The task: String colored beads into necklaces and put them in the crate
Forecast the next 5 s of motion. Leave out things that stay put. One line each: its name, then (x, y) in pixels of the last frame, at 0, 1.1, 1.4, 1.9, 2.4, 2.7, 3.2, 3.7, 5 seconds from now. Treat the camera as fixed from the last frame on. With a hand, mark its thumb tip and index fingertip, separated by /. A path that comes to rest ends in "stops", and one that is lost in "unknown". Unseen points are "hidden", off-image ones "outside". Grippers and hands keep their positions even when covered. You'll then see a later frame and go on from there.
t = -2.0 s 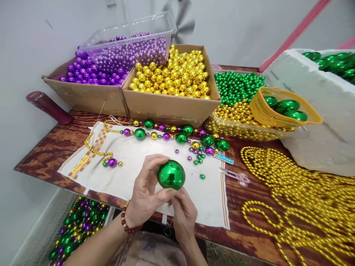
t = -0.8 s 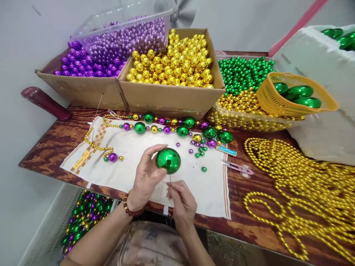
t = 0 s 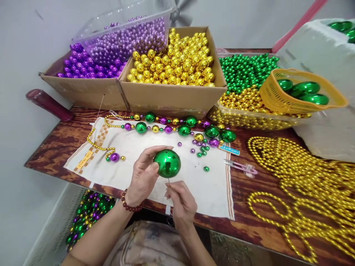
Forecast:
large green bead: (167, 163) (160, 158) (161, 159) (164, 165) (191, 175) (214, 193) (216, 193) (202, 185) (187, 175)
long threaded needle: (169, 183) (169, 181) (168, 182) (169, 179) (181, 156) (207, 172) (203, 169) (187, 168) (178, 158)
small light purple bead: (193, 151) (193, 151) (193, 151) (193, 151) (193, 151) (193, 151) (188, 151) (181, 151) (182, 163)
left hand: (158, 163)/(163, 149) (160, 158)/(159, 146) (161, 162)/(159, 148) (169, 171)/(163, 155) (186, 180)/(183, 160) (198, 171)/(200, 168) (193, 151)/(192, 151) (179, 149)/(181, 147) (182, 155)/(183, 155)
right hand: (172, 188)/(166, 186) (172, 196)/(166, 193) (171, 192)/(165, 191) (172, 188)/(166, 189) (181, 185)/(178, 186) (202, 200)/(200, 205) (207, 202)/(203, 205) (202, 196)/(200, 201) (187, 187)/(185, 191)

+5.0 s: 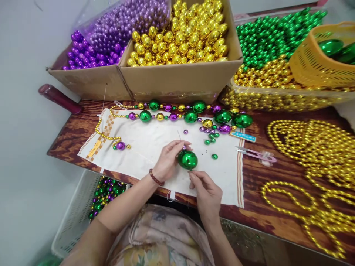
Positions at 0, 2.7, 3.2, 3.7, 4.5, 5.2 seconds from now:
large green bead: (187, 160) (129, 148) stops
long threaded needle: (182, 145) hidden (195, 161) (185, 165) (183, 164) (186, 171)
small light purple bead: (184, 149) (142, 150) stops
medium gold bead: hidden (157, 94) (182, 144) (180, 140) (180, 141) (185, 149)
left hand: (185, 141)/(187, 142) (154, 89)/(160, 85) (184, 149)/(185, 137) (181, 144)/(181, 133) (180, 143)/(180, 133) (183, 156)/(186, 139)

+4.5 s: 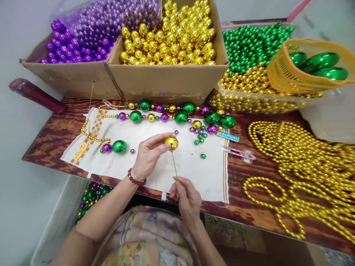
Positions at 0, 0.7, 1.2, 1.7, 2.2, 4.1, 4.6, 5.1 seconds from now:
long threaded needle: (174, 165) (177, 172) (184, 144) (230, 163) (197, 157) hidden hidden hidden
medium gold bead: (171, 143) (176, 152) (184, 160) (223, 175) (201, 173) hidden hidden hidden
small green bead: (203, 156) (203, 156) (203, 156) (195, 147) (188, 138) hidden hidden hidden
left hand: (171, 145)/(171, 134) (174, 159)/(177, 142) (187, 165)/(185, 148) (204, 159)/(206, 159) (190, 135)/(191, 136) (88, 47)/(91, 49) (108, 59)/(103, 60) (128, 78)/(137, 79)
right hand: (178, 181)/(172, 178) (177, 184)/(172, 180) (183, 170)/(179, 173) (216, 183)/(212, 182) (204, 186)/(199, 184) unknown

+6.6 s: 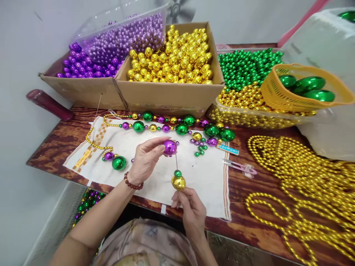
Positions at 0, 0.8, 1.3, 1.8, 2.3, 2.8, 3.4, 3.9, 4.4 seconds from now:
long threaded needle: (176, 163) (172, 162) (177, 168) (176, 167) (171, 159) (182, 161) (195, 164) (197, 164) (183, 197)
medium gold bead: (179, 183) (178, 184) (178, 180) (177, 179) (173, 174) (186, 183) (203, 191) (206, 193) (220, 243)
small green bead: (177, 174) (175, 175) (177, 172) (176, 172) (172, 165) (184, 178) (200, 184) (203, 186) (212, 232)
medium purple bead: (169, 148) (167, 143) (175, 156) (172, 157) (172, 152) (183, 171) (197, 175) (200, 176) (197, 218)
left hand: (165, 144)/(168, 137) (163, 139)/(167, 133) (171, 159)/(175, 147) (165, 157)/(170, 145) (171, 155)/(171, 144) (183, 166)/(189, 152) (194, 153)/(194, 151) (200, 143)/(200, 145) outside
right hand: (181, 192)/(177, 194) (181, 192)/(177, 195) (179, 186)/(174, 189) (179, 187)/(173, 189) (174, 184)/(170, 183) (189, 185)/(185, 188) (207, 196)/(202, 199) (210, 197)/(204, 200) (240, 253)/(223, 252)

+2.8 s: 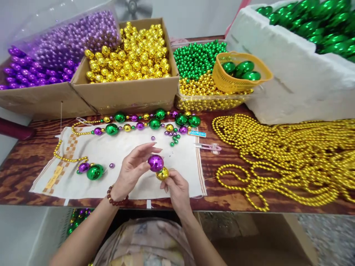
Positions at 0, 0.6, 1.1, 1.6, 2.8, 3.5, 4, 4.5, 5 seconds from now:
long threaded needle: (157, 154) (169, 154) (171, 154) (151, 188) (183, 144) (180, 144) (173, 141) (150, 143) (153, 156)
medium gold bead: (163, 174) (179, 177) (181, 177) (188, 218) (188, 169) (187, 170) (181, 167) (163, 168) (158, 167)
small green bead: (160, 170) (176, 171) (179, 172) (180, 211) (186, 163) (185, 163) (179, 160) (159, 160) (155, 159)
medium purple bead: (155, 163) (172, 163) (175, 164) (166, 202) (184, 154) (182, 153) (175, 150) (154, 150) (150, 150)
small gold bead: hidden hidden hidden hidden hidden hidden (183, 106) (144, 135) (145, 140)
left hand: (149, 159)/(155, 145) (169, 144)/(169, 142) (170, 133)/(171, 136) (273, 221)/(279, 222) (191, 91)/(194, 91) (202, 95)/(201, 95) (185, 103)/(187, 102) (143, 133)/(144, 132) (144, 138)/(144, 132)
right hand: (164, 175)/(163, 178) (182, 180)/(179, 184) (184, 181)/(181, 184) (202, 221)/(193, 224) (192, 175)/(187, 179) (192, 176)/(188, 180) (186, 174)/(183, 179) (168, 175)/(168, 179) (161, 173)/(162, 178)

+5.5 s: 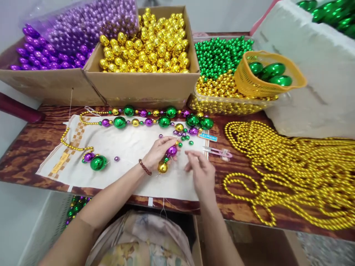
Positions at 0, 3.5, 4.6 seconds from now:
long threaded needle: (171, 153) (313, 229) (202, 153)
medium gold bead: (163, 168) hidden (128, 157)
small green bead: (166, 160) hidden (136, 157)
medium purple bead: (172, 151) (137, 157) (137, 157)
small gold bead: (177, 143) (146, 161) (146, 161)
large green bead: (192, 120) (192, 120) (185, 165)
left hand: (181, 138)/(181, 142) (186, 129)/(182, 127) (191, 177)/(186, 148)
right hand: (186, 154)/(183, 153) (320, 212)/(311, 208) (199, 170)/(194, 163)

